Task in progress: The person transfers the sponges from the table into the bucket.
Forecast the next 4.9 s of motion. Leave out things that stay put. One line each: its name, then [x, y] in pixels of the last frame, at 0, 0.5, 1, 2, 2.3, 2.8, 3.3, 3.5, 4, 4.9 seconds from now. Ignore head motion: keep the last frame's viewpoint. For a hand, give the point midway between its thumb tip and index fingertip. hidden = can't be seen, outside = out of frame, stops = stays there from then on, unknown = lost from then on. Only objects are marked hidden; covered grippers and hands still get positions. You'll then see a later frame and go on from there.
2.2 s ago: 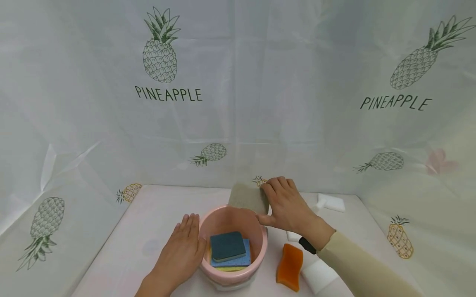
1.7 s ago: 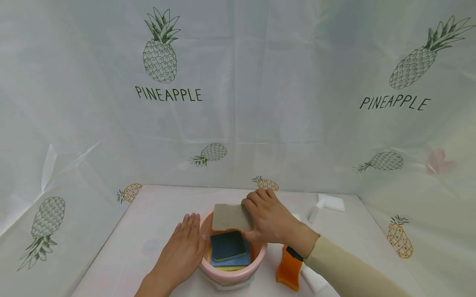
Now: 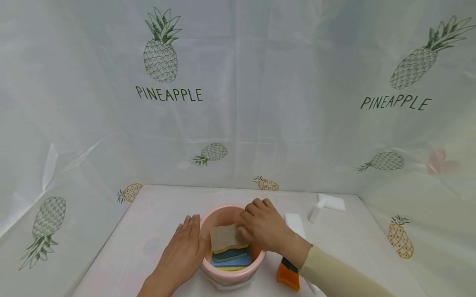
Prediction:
orange wavy sponge: [289, 273] [289, 273] [289, 273] [290, 266] [288, 248] [292, 245] [293, 244] [292, 238] [290, 223] [244, 209]
right hand: [243, 227] [279, 218] [295, 250] [290, 267] [294, 255] [303, 250] [304, 250] [304, 246] [302, 231] [254, 216]

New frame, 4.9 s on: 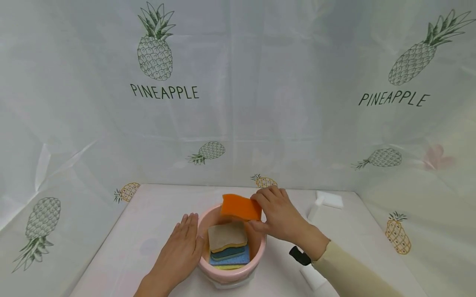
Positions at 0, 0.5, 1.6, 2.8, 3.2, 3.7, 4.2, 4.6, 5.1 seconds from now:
orange wavy sponge: [241, 208] [226, 227] [230, 230] stops
white foam sponge: [315, 207] [315, 207] [315, 207] hidden [315, 215] [325, 221] [326, 222] [326, 221] [316, 211]
right hand: [252, 215] [235, 228] [243, 225] [316, 206] [324, 211] [336, 226] [341, 233] [340, 230] [331, 219]

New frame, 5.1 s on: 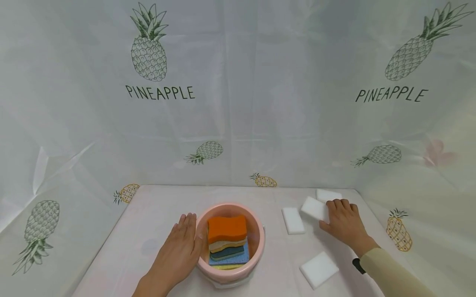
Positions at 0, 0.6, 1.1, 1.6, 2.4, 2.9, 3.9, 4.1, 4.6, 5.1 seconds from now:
white foam sponge: [315, 210] [292, 200] [263, 202] [231, 232] [228, 256] [229, 260] stops
right hand: [331, 218] [306, 207] [274, 207] [241, 236] [236, 245] [241, 240] [296, 217] [300, 225] [300, 232] [306, 231]

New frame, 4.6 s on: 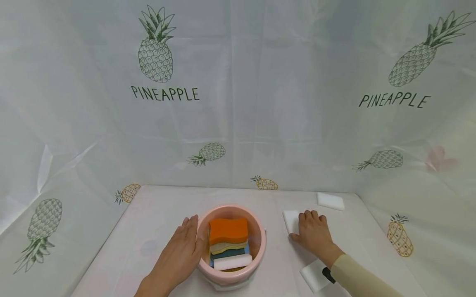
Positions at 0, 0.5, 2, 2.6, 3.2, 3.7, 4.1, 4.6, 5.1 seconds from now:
white foam sponge: [293, 222] [300, 220] [291, 212] [280, 204] [252, 203] [228, 236] [229, 249] [229, 258] [230, 258]
right hand: [301, 235] [308, 234] [305, 221] [294, 210] [266, 210] [240, 238] [239, 242] [243, 239] [253, 233]

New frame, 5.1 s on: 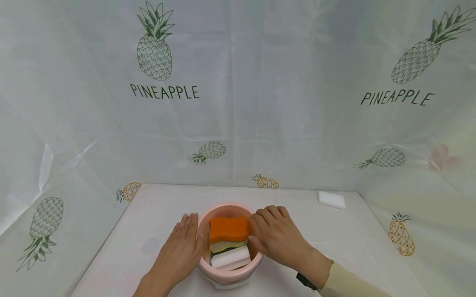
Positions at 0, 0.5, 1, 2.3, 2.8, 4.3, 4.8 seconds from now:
white foam sponge: [317, 275] [317, 275] [317, 275] [316, 266] [307, 248] [266, 199] [236, 219]
right hand: [253, 231] [288, 227] [317, 255] [329, 269] [320, 253] [280, 206] [248, 224]

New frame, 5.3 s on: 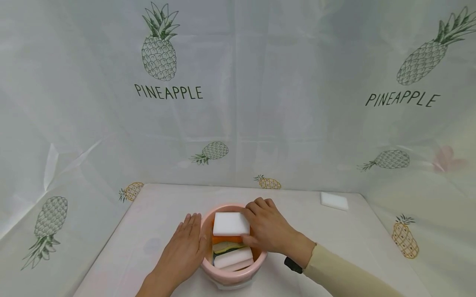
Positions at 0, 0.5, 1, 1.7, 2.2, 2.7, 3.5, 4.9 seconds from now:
right hand: [242, 226] [242, 227] [241, 227] [272, 200] [312, 191] [344, 194] [348, 204] [348, 210]

